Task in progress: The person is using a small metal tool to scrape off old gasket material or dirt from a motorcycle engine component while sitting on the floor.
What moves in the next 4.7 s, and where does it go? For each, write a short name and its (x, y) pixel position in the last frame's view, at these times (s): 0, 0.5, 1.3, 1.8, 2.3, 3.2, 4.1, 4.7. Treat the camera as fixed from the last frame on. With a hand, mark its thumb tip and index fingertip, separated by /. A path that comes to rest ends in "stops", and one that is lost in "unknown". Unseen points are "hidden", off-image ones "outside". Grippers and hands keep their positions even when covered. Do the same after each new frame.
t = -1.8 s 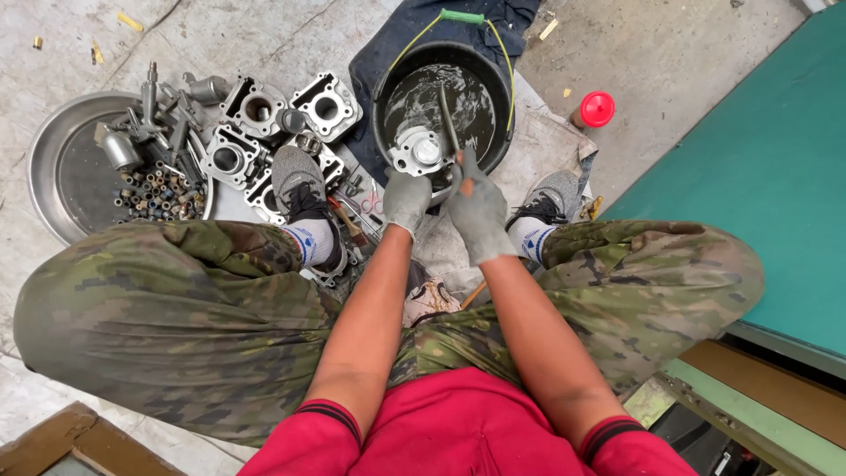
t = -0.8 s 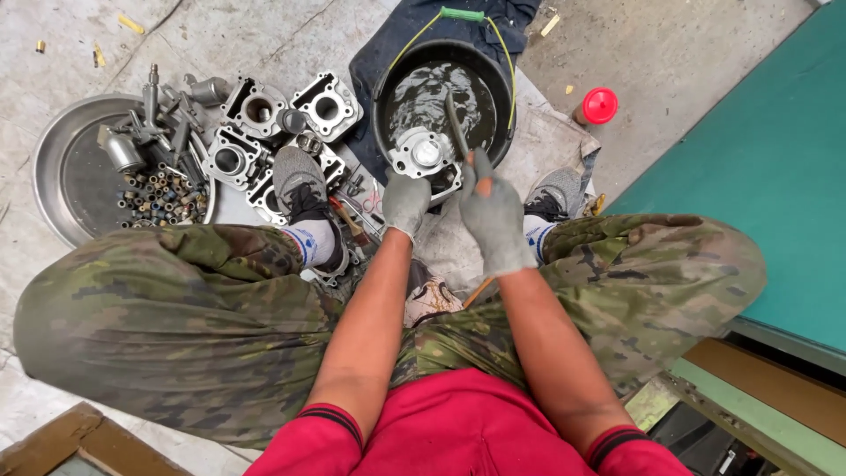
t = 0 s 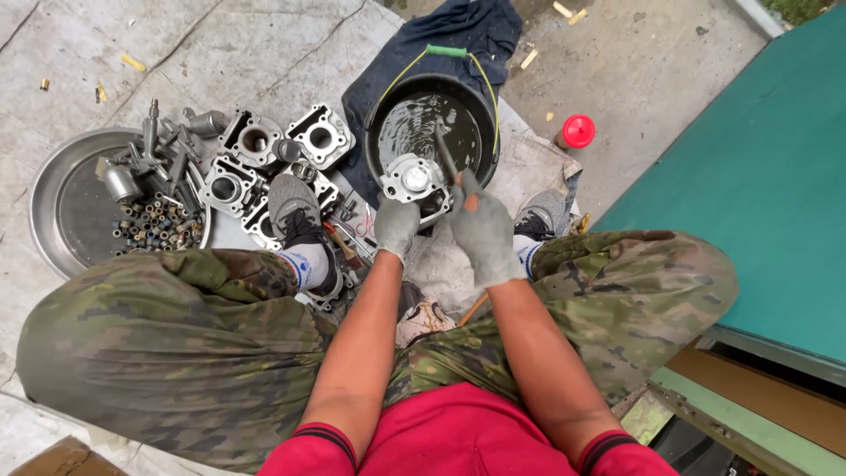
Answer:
thin metal scraping tool: (447, 157) (434, 160) (438, 156) (458, 175) (451, 175) (448, 174) (453, 168) (446, 164)
left hand: (409, 198)/(393, 191) (401, 210)/(395, 202) (406, 201)/(403, 206) (410, 198)/(401, 194) (408, 197)/(407, 196) (407, 204)/(399, 190) (408, 204)/(402, 195) (405, 200)/(402, 197)
right hand: (449, 192)/(455, 176) (441, 195)/(449, 175) (448, 193)/(454, 173) (460, 188)/(462, 184) (456, 188)/(461, 187) (457, 192)/(462, 188) (463, 181)/(468, 183) (462, 196)/(471, 184)

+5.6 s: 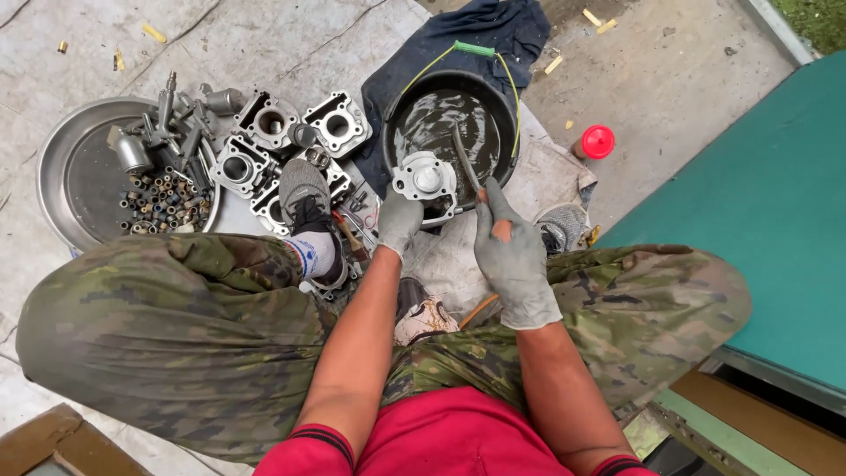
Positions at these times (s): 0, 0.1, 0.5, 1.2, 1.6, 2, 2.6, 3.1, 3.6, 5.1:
thin metal scraping tool: (467, 163) (462, 168) (466, 151) (456, 145) (462, 158) (469, 157) (454, 141) (460, 160) (451, 159) (453, 154)
right hand: (479, 204)/(486, 183) (475, 215)/(480, 193) (474, 196)/(480, 182) (464, 192)/(474, 167) (467, 203)/(475, 177) (476, 205)/(484, 179) (453, 195)/(462, 168) (464, 202)/(473, 179) (449, 205)/(463, 179) (454, 207)/(466, 178)

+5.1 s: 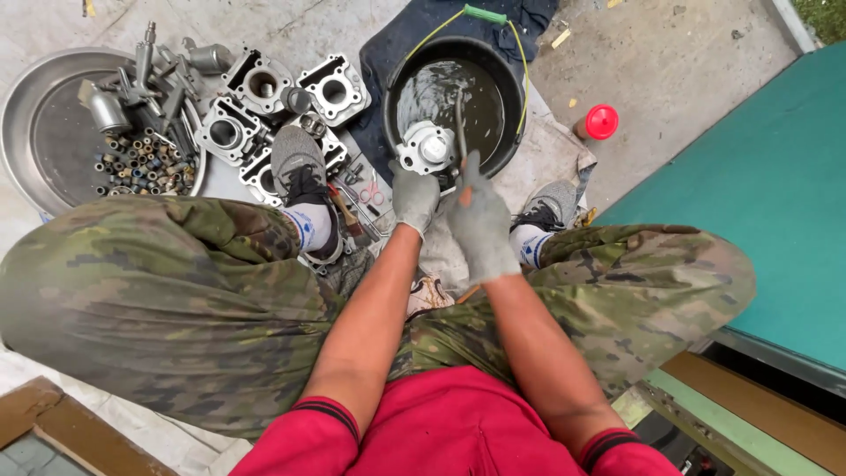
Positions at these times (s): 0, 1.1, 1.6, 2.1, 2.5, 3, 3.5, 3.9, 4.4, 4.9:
thin metal scraping tool: (461, 127) (452, 139) (466, 151) (462, 110) (462, 107) (461, 138) (467, 136) (467, 135) (471, 142) (462, 134)
left hand: (421, 174)/(403, 166) (416, 170)/(416, 170) (416, 167)/(403, 160) (422, 154)/(404, 160) (417, 160)/(402, 160) (419, 163)/(404, 157) (415, 167)/(405, 159) (417, 159)/(406, 152) (425, 155)/(405, 162) (427, 156)/(406, 160)
right hand: (459, 184)/(473, 154) (450, 202)/(463, 168) (471, 175)/(472, 165) (468, 160)/(474, 134) (460, 159)/(465, 128) (463, 192)/(470, 162) (468, 185)/(477, 158) (469, 178)/(476, 152) (484, 180)/(491, 160) (470, 178)/(476, 156)

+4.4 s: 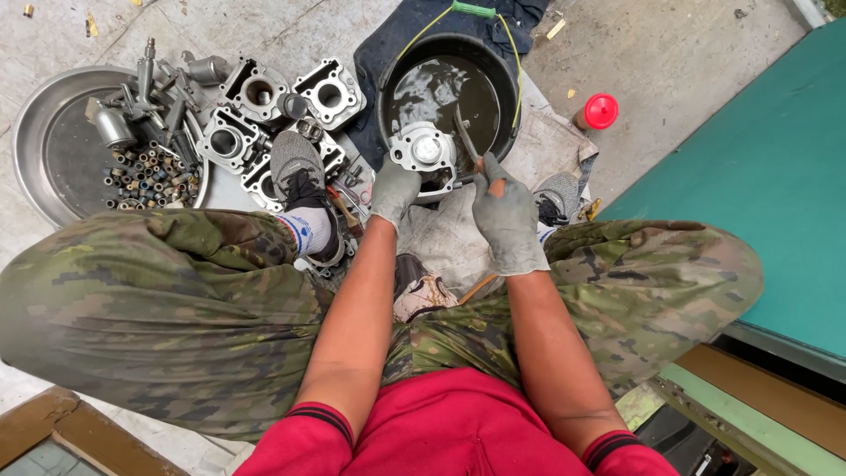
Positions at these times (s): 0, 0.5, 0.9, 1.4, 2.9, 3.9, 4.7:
thin metal scraping tool: (467, 138) (456, 130) (455, 131) (457, 132) (460, 138) (458, 138) (475, 121)
left hand: (420, 153)/(402, 161) (423, 153)/(404, 159) (422, 157)/(404, 160) (423, 161)/(405, 157) (423, 153)/(406, 154) (428, 156)/(411, 146) (429, 155)/(414, 153)
right hand: (481, 175)/(488, 154) (466, 174)/(472, 151) (464, 175)/(471, 150) (465, 176)/(474, 150) (475, 177)/(481, 153) (472, 178)/(480, 155) (477, 155)/(490, 144)

